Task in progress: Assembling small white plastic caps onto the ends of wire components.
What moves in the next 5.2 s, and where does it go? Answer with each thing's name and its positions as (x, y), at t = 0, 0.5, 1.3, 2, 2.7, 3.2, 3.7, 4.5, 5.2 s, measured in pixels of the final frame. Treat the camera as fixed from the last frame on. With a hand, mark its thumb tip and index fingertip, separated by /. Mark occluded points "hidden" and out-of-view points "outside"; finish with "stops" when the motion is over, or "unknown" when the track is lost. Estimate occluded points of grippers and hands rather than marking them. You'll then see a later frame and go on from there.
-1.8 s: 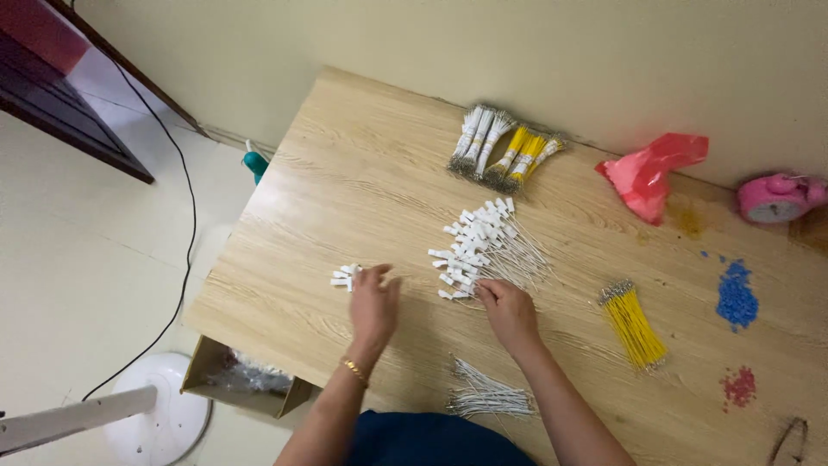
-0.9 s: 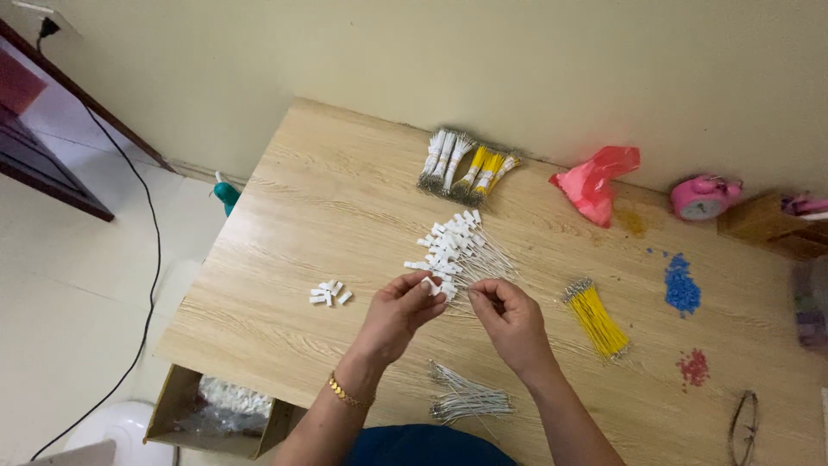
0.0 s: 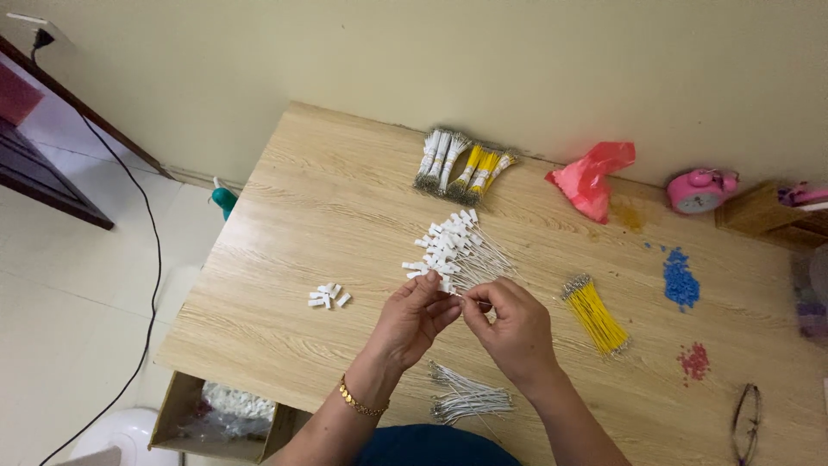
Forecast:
small bunch of white wires: hidden hidden hidden (444, 366) (479, 306) (485, 311) (487, 309) (484, 309) (475, 306)
left hand: (429, 275)/(439, 283) (431, 277)/(439, 287) (411, 286)/(397, 271) (363, 295)/(358, 291) (434, 304)/(437, 294) (452, 300)/(459, 300) (456, 301)/(462, 306) (439, 290)/(447, 296) (447, 293)/(450, 300)
right hand: (464, 304)/(470, 298) (464, 303)/(468, 297) (452, 291)/(456, 290) (452, 375)/(462, 368) (478, 316)/(473, 309) (473, 315)/(473, 311) (474, 311)/(472, 306) (468, 314)/(475, 304) (464, 309)/(470, 309)

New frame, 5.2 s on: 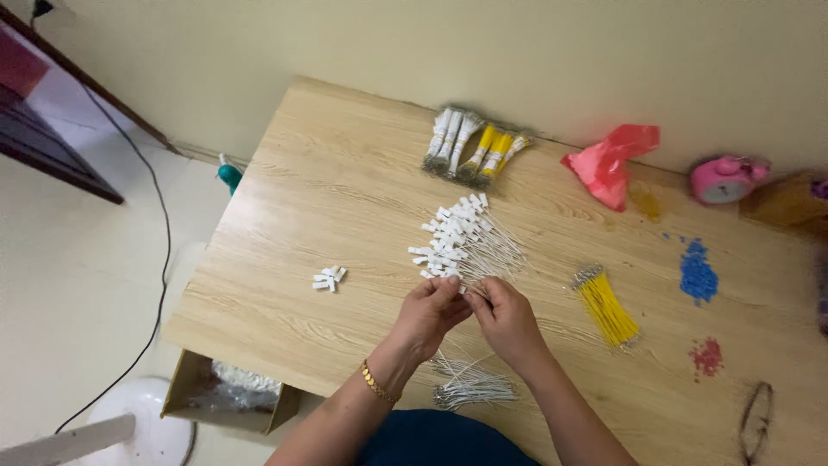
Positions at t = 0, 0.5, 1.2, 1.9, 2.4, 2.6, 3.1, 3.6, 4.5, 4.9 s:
small bunch of white wires: (480, 293) (466, 273) (488, 286) (495, 282) (499, 289) (494, 291) (493, 291) (477, 285) (482, 279) (488, 290)
left hand: (451, 278)/(455, 286) (342, 277)/(330, 260) (425, 264)/(430, 258) (458, 284)/(464, 289) (446, 275)/(461, 278) (437, 271)/(456, 276) (444, 273)/(456, 278) (448, 272)/(454, 280) (410, 273)/(410, 263) (458, 281)/(466, 278)
right hand: (469, 295)/(475, 295) (468, 279)/(466, 270) (473, 289)/(472, 285) (490, 280)/(479, 284) (480, 292)/(478, 289) (477, 294)/(481, 286) (474, 292)/(476, 289) (465, 286)/(472, 285) (473, 280)/(479, 284) (475, 294)/(480, 293)

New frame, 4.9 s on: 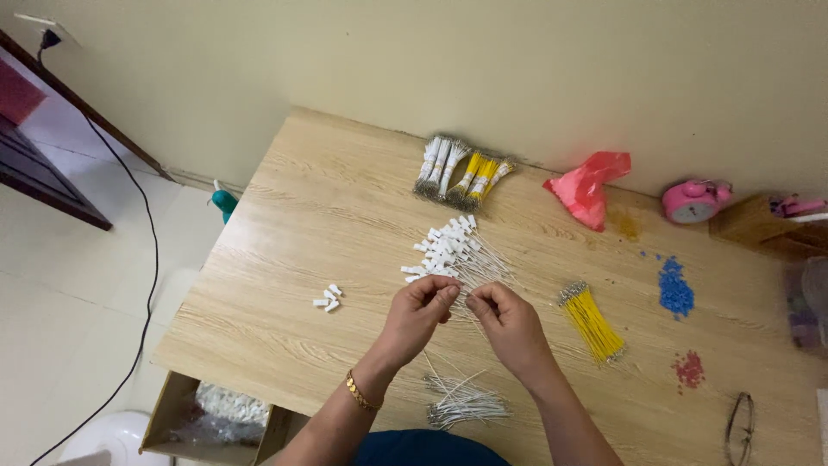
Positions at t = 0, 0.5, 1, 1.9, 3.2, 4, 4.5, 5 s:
left hand: (453, 290)/(460, 288) (454, 292)/(462, 295) (444, 289)/(457, 285) (448, 295)/(457, 286) (359, 284)/(356, 273) (446, 285)/(445, 273) stops
right hand: (469, 302)/(473, 302) (477, 299)/(470, 300) (475, 301)/(472, 302) (474, 303)/(478, 301) (471, 296)/(467, 286) (472, 306)/(474, 297) (473, 301)/(478, 293) (476, 300)/(482, 295)

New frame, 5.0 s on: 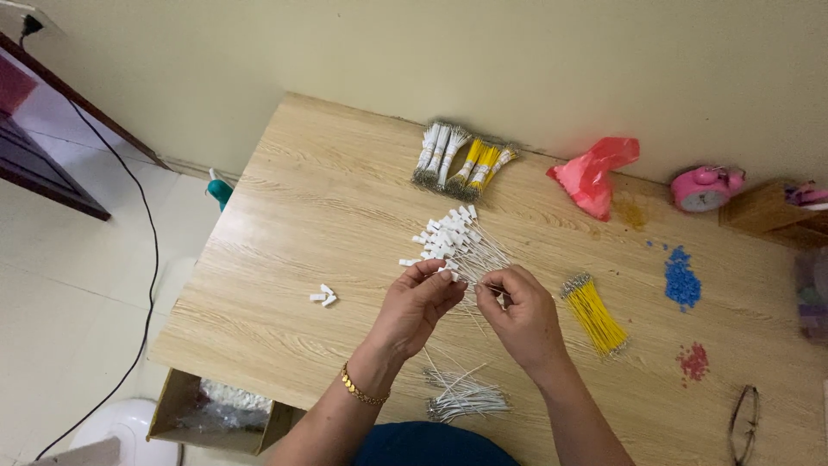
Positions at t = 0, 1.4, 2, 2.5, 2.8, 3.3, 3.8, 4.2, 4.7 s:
small white plastic cap: hidden hidden hidden hidden hidden hidden hidden (433, 266) (455, 280)
small bunch of white wires: (489, 289) (482, 286) (480, 288) (473, 291) (465, 287) (477, 281) (483, 288) stops
left hand: (443, 274)/(441, 265) (444, 277)/(444, 271) (447, 283)/(444, 273) (446, 284)/(442, 276) (420, 278)/(406, 263) (330, 291)/(322, 288) (337, 293)/(340, 287) (423, 261)/(430, 254) (439, 269)/(444, 274)
right hand: (477, 291)/(483, 286) (470, 288)/(474, 281) (465, 289)/(469, 284) (462, 291)/(466, 291) (459, 291)/(457, 287) (471, 286)/(477, 277) (484, 290)/(477, 286) (472, 292)/(472, 287) (476, 292)/(482, 286)

